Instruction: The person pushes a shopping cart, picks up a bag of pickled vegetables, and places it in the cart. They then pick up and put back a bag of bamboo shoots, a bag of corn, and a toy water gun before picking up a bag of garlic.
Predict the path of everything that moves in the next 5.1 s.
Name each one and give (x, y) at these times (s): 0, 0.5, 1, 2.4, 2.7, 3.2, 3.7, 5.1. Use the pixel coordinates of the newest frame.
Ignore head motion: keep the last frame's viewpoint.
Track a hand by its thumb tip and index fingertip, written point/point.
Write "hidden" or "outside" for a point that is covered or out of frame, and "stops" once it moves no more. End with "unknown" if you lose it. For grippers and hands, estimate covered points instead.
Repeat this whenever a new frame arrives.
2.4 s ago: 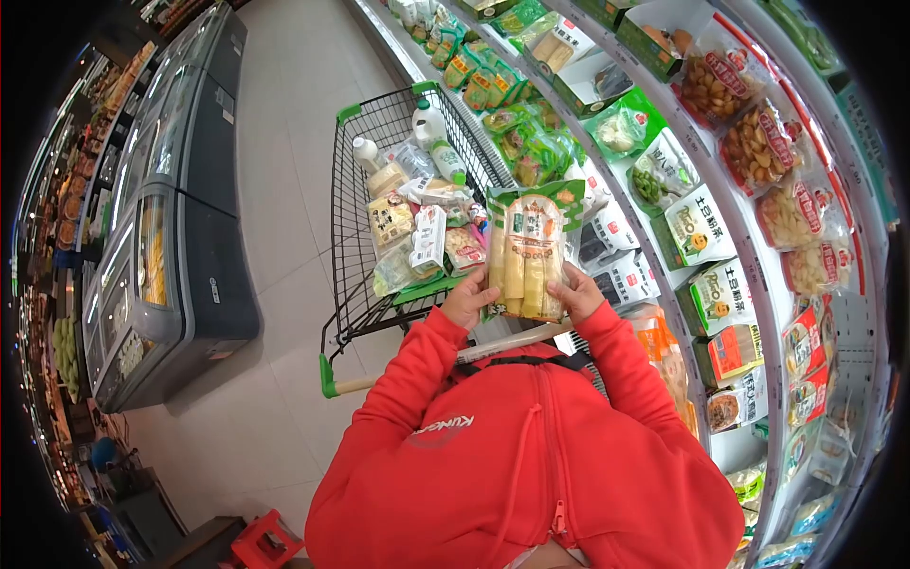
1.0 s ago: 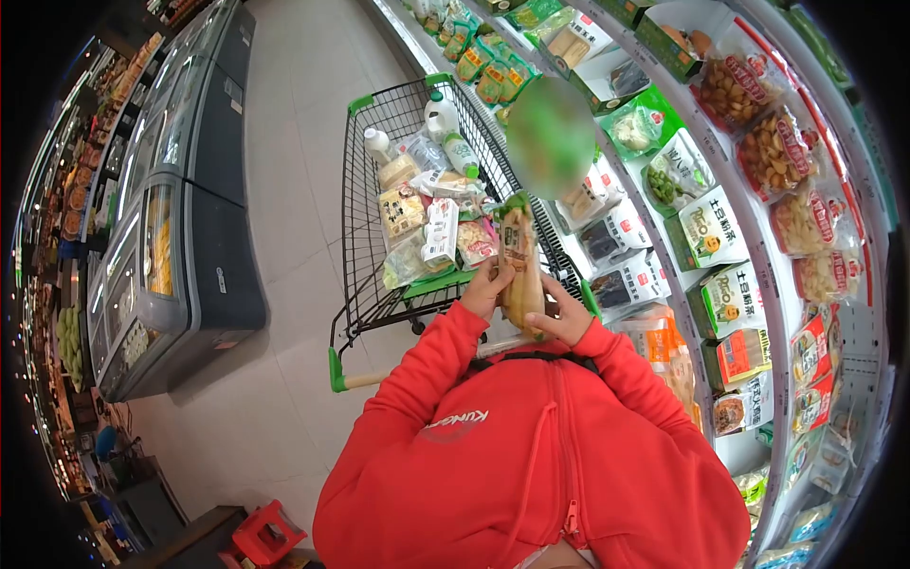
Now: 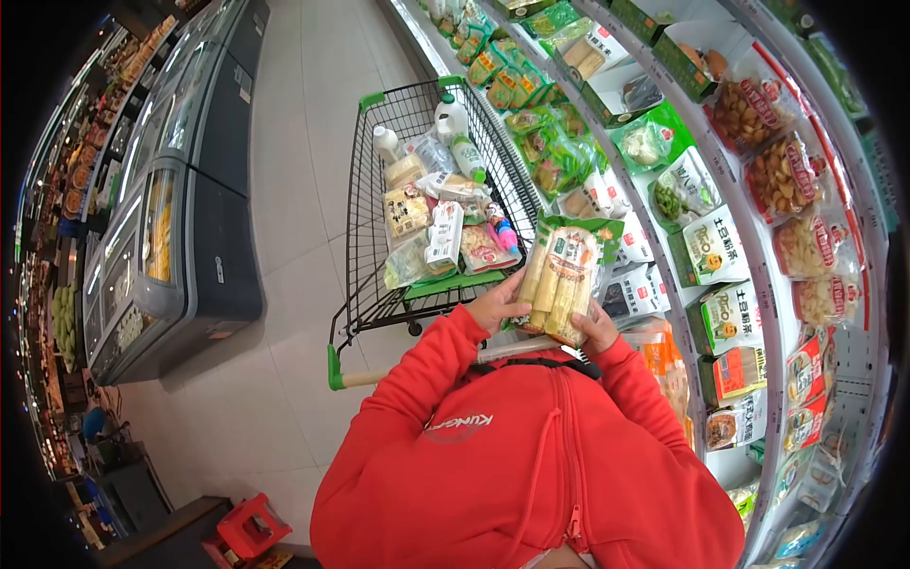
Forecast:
black wire shopping cart with green corners: (434, 228) (434, 228) (434, 228) (434, 228) (434, 228) (434, 228) (419, 199) (404, 148)
green-topped clear bag of bamboo shoots: (563, 279) (565, 276) (565, 274) (558, 262) (508, 220) (461, 197) (362, 173) (344, 130)
left hand: (534, 308)/(538, 264) (529, 293)/(537, 264) (533, 296)/(539, 261) (520, 280)/(525, 250) (477, 258)/(483, 230) (440, 236)/(438, 210) (357, 210)/(364, 195) (343, 163)/(339, 152)
right hand: (576, 315)/(568, 294) (577, 315)/(568, 289) (575, 311)/(568, 289) (571, 302)/(556, 287) (560, 304)/(548, 281) (538, 291)/(532, 275) (494, 275)/(498, 258) (470, 181)/(474, 182)

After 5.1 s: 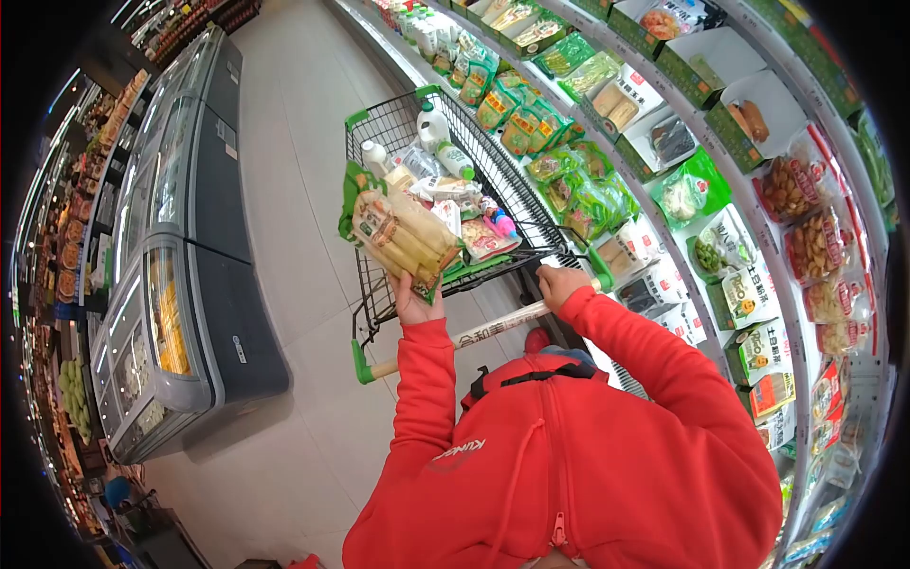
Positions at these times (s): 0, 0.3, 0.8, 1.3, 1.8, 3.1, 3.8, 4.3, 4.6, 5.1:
black wire shopping cart with green corners: (444, 225) (439, 202) (411, 173) (393, 134) (372, 105) stops
green-topped clear bag of bamboo shoots: (397, 230) (408, 192) (385, 154) (357, 109) (366, 69) (396, 61) (394, 58) (395, 58) (396, 57) (455, 20)
left hand: (405, 274)/(394, 257) (412, 236)/(398, 216) (387, 186)/(373, 172) (359, 134)/(350, 123) (352, 89)/(350, 81) (372, 68)/(379, 73) (372, 71)/(376, 71) (373, 71)/(376, 72) (374, 69)/(377, 70) (434, 25)/(442, 23)
right hand: (544, 279)/(546, 277) (530, 248)/(533, 246) (490, 198)/(495, 200) (451, 140)/(458, 143) (415, 89)/(423, 96) (406, 57)/(405, 67) (405, 56)/(407, 63) (404, 54)/(406, 62) (404, 54)/(406, 60) (462, 25)/(461, 31)

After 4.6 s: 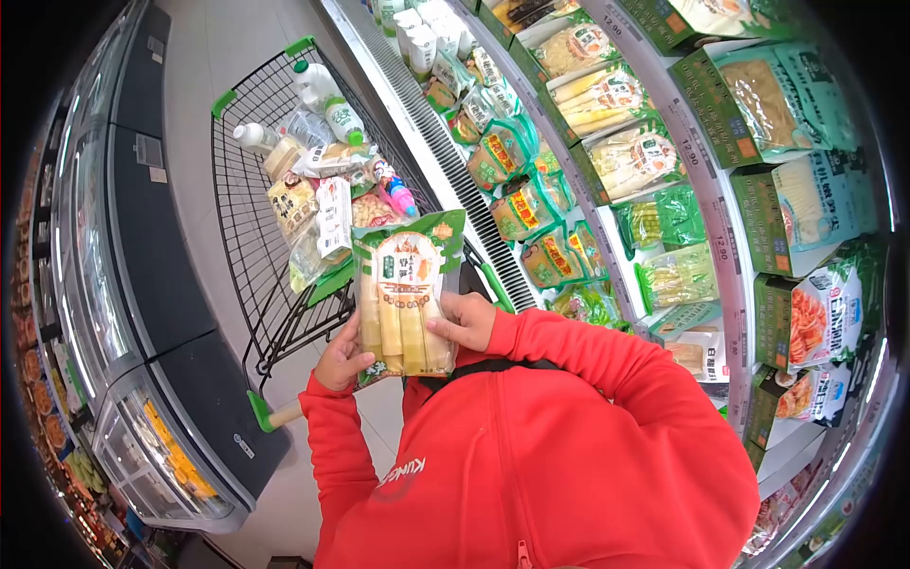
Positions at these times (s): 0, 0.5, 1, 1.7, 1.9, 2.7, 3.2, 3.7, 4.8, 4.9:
black wire shopping cart with green corners: (330, 213) (330, 213) (330, 213) (330, 213) (330, 213) (330, 213) (323, 217) (317, 202) (289, 225) (279, 229)
green-topped clear bag of bamboo shoots: (407, 297) (541, 194) (601, 95) (560, 211) (566, 212) (630, 158) stops
left hand: (374, 357)/(368, 305) (494, 214)/(504, 181) (587, 130)/(596, 105) (518, 214)/(518, 198) (521, 216)/(524, 201) (612, 204)/(623, 179) (441, 239)/(444, 221) (404, 264)/(400, 260) (320, 321)/(316, 321) (310, 323)/(306, 326)
right hand: (432, 325)/(429, 309) (553, 217)/(541, 210) (613, 103)/(615, 101) (567, 237)/(561, 226) (572, 239)/(568, 230) (659, 186)/(659, 181) (487, 280)/(479, 262) (450, 277)/(455, 266) (530, 304)/(523, 302) (524, 297)/(518, 295)

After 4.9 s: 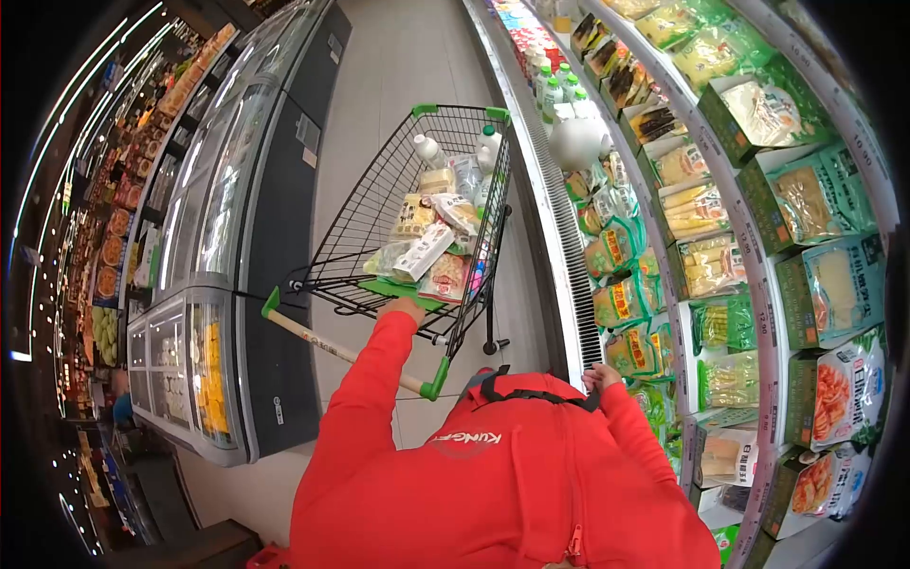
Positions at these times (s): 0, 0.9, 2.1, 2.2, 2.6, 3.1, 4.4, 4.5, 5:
white and clear bag of corn: (455, 212) (463, 223) (409, 248) (419, 266) (503, 345) (575, 479) (622, 534) (618, 549) (647, 549)
left hand: (419, 309)/(413, 313) (469, 248)/(469, 254) (386, 283)/(401, 280) (386, 299)/(409, 302) (494, 372)/(510, 362) (594, 504)/(590, 511) (603, 530)/(610, 521) (604, 532)/(616, 526) (635, 524)/(645, 520)
right hand: (598, 365)/(592, 365) (454, 223)/(460, 229) (422, 225)/(414, 212) (432, 260)/(428, 239) (518, 382)/(523, 358) (606, 508)/(589, 498) (599, 553)/(624, 541) (603, 557)/(624, 550) (638, 545)/(644, 541)

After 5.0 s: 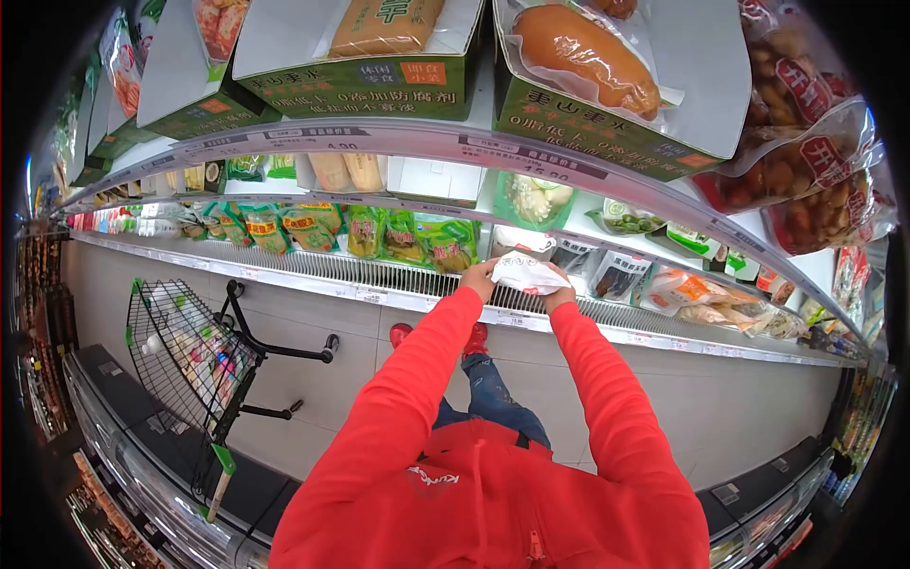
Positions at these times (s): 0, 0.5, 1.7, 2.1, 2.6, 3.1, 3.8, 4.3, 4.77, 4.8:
black wire shopping cart with green corners: (192, 370) (192, 370) (191, 397) (190, 400) (195, 400) (203, 403) (203, 405) (200, 402) (195, 408) (194, 407)
white and clear bag of corn: (528, 275) (538, 264) (453, 323) (453, 323) (453, 323) hidden hidden hidden hidden hidden
left hand: (498, 276)/(501, 259) (518, 274)/(522, 252) (231, 486)/(219, 479) (235, 462)/(229, 458) (233, 446)/(227, 435) (221, 446)/(221, 438) (214, 476)/(211, 470) (223, 462)/(222, 459) (217, 452)/(219, 449) (217, 452)/(219, 448)
right hand: (537, 278)/(539, 267) (554, 276)/(560, 269) (433, 276)/(435, 273) (317, 380)/(316, 370) (223, 440)/(211, 428) (229, 407)/(214, 397) (236, 375)/(221, 370) (231, 369)/(222, 362) (226, 362)/(220, 357) (226, 361)/(221, 355)

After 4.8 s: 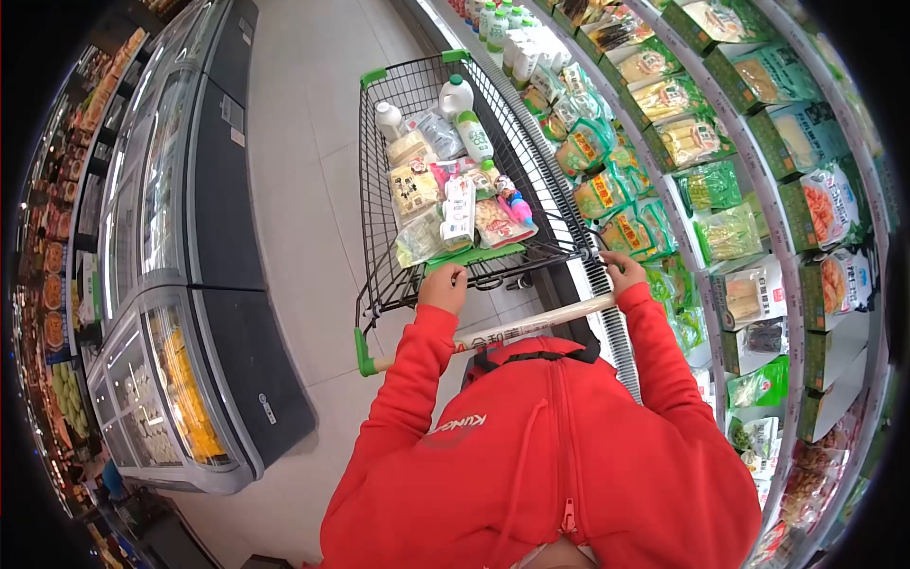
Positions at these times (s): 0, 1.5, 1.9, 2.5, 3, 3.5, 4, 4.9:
black wire shopping cart with green corners: (456, 202) (440, 187) stops
white multipack of yogurt cups: (458, 211) (454, 194) (475, 211) (456, 184) (465, 187) (465, 158) (452, 155) (446, 145)
pale green bag of pickled vegetables: (421, 238) (421, 238) (421, 238) (421, 238) (417, 195) (418, 191) (410, 186) (424, 164)
left hand: (463, 273)/(460, 271) (438, 226)/(444, 225) (448, 240)/(452, 242) (423, 185)/(423, 184) (416, 237)/(406, 225) (414, 231)/(410, 227) (416, 208)/(412, 215) (426, 199)/(429, 194)
right hand: (613, 267)/(605, 254) (460, 165)/(468, 170) (488, 191)/(494, 179) (481, 196)/(493, 174) (491, 209)/(499, 197) (496, 211)/(507, 204) (472, 153)/(486, 155) (468, 166)/(468, 147)

